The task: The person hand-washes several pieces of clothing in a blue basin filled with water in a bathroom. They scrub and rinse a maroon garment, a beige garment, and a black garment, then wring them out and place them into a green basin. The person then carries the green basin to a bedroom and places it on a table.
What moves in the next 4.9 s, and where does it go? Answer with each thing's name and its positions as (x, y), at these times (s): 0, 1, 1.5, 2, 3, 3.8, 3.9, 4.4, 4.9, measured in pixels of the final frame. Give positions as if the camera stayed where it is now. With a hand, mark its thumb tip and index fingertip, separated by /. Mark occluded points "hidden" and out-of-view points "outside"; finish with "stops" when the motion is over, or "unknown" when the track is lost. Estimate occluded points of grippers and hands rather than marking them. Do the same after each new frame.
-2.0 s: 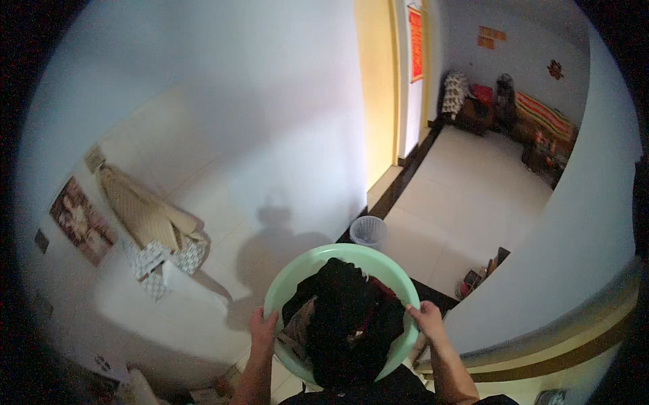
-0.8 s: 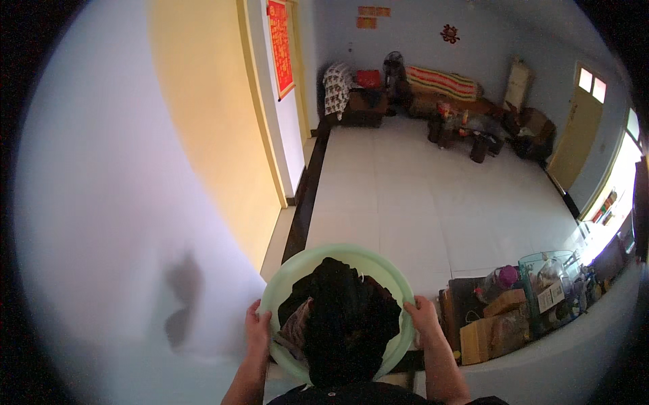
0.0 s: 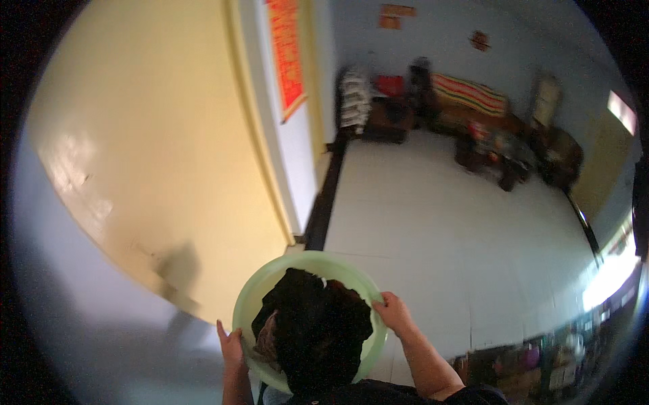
green basin of washed clothes: (309, 322) (238, 277) (232, 280) (237, 276) (211, 272) (168, 295) (166, 301) (157, 341) (164, 352)
pale yellow bedroom door: (162, 152) (162, 152) (139, 174) (155, 158) (168, 118) hidden hidden hidden hidden
left hand: (238, 330)/(218, 321) (189, 299)/(179, 310) (193, 316)/(185, 333) (198, 311)/(189, 323) (185, 321)/(172, 345) (163, 333)/(156, 369) (161, 337)/(157, 373) (158, 386)/outside (181, 401)/outside
right hand: (374, 303)/(379, 299) (285, 238)/(286, 242) (262, 229)/(263, 232) (268, 228)/(270, 230) (229, 216)/(227, 218) (158, 253)/(155, 259) (155, 260)/(152, 266) (134, 300)/(132, 308) (136, 312)/(135, 321)

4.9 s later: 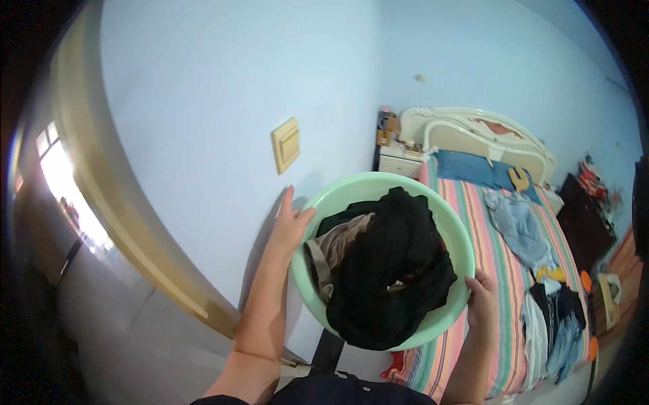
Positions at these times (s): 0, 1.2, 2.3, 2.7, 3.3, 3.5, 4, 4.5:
green basin of washed clothes: (383, 261) outside hidden hidden hidden hidden hidden hidden
left hand: (313, 211)/(292, 188) outside/(513, 393) unknown

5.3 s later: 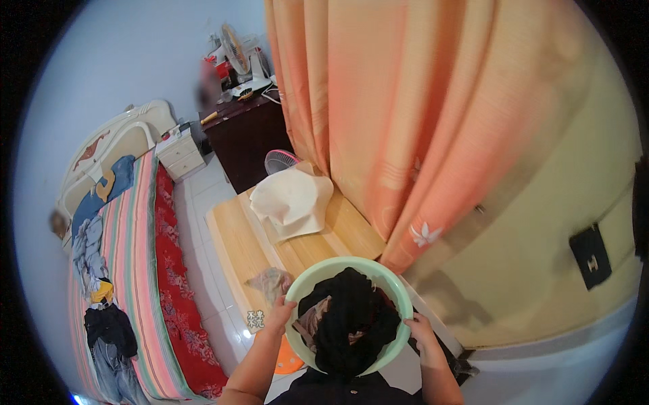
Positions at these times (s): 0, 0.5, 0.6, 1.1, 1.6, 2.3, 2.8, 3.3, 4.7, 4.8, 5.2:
green basin of washed clothes: (348, 316) (352, 270) (352, 261) (354, 249) (354, 249) (354, 249) (354, 249) (354, 249) hidden hidden hidden
orange curtain: (406, 116) (406, 116) (406, 116) (406, 116) (418, 89) (370, 95) (361, 100) (361, 100) (361, 100) (361, 100) hidden
left hand: (295, 302)/(293, 296) (308, 269)/(304, 264) (309, 265)/(304, 260) (297, 279)/(293, 271) (288, 356)/(281, 348) outside outside outside (144, 361)/(145, 362) (142, 355)/(143, 357) (141, 353)/(142, 355)
right hand: (404, 318)/(405, 314) (399, 274)/(398, 273) (399, 266)/(398, 265) (436, 255)/(460, 242) (412, 138)/(425, 127) (417, 189)/(415, 183) (353, 342)/(351, 337) (294, 369)/(296, 363) (177, 290)/(181, 287) (173, 274)/(176, 273) (142, 261)/(145, 262)

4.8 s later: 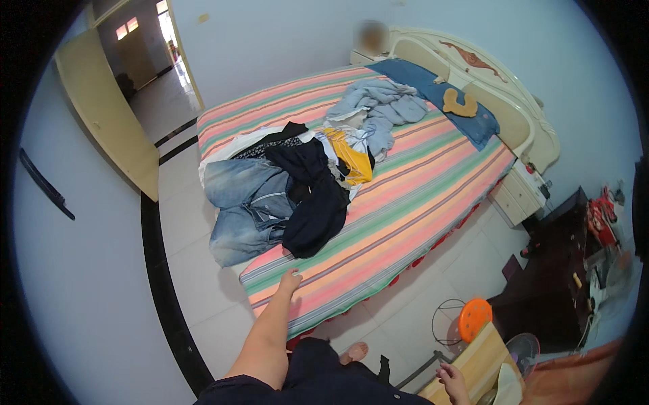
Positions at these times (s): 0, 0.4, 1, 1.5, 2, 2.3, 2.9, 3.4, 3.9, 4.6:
dark navy garment: (313, 200) (310, 201) (390, 193) (457, 165) (442, 183) stops
blue denim shorts: (248, 208) (248, 208) (248, 208) (248, 208) (248, 208) (287, 194) (398, 201) (398, 196) (386, 222) (386, 210)
pale pink clothes hanger: hidden hidden (338, 138) (338, 138) (350, 145) (401, 93) (459, 85) (450, 115) (357, 67) (387, 49)
left hand: (300, 277)/(297, 271) (297, 253)/(295, 250) (406, 230)/(411, 228) (344, 238)/(333, 231) (345, 235)/(332, 229) (366, 211)/(363, 217) (396, 205)/(384, 198) (393, 207)/(385, 201) (356, 163)/(338, 151) (389, 132)/(376, 120)
right hand: (440, 370)/(439, 365) (446, 306)/(443, 303) (442, 172)/(436, 168) (453, 151)/(456, 143) (428, 203)/(424, 201) (422, 202)/(417, 202) (404, 134)/(403, 121) (413, 128)/(414, 127) (419, 190)/(413, 187) (401, 183)/(394, 180)

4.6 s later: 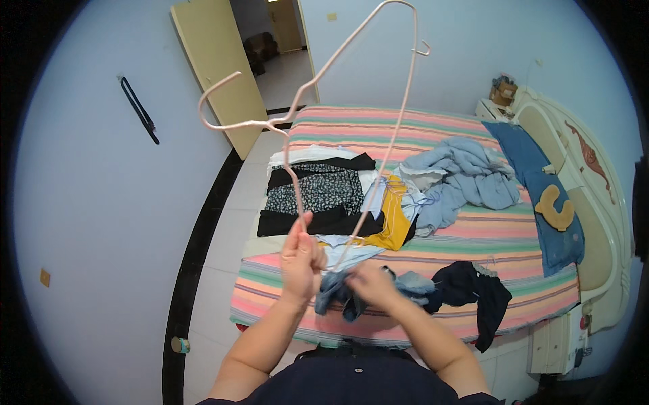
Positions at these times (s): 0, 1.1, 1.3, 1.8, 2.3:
blue denim shorts: (370, 291) (501, 269) stops
pale pink clothes hanger: (330, 132) (436, 230) (471, 256) (457, 295) (441, 270)
bunch of purple and pink hangers: (390, 202) (390, 202) (390, 202) (391, 201) (378, 206)
left hand: (301, 234)/(306, 214) (393, 302)/(398, 292) (378, 256)/(377, 249) (388, 233)/(376, 216) (357, 240)/(352, 237)
right hand: (352, 282)/(354, 274) (437, 271)/(431, 269) (465, 299)/(458, 298) (454, 343)/(447, 344) (442, 328)/(435, 329)

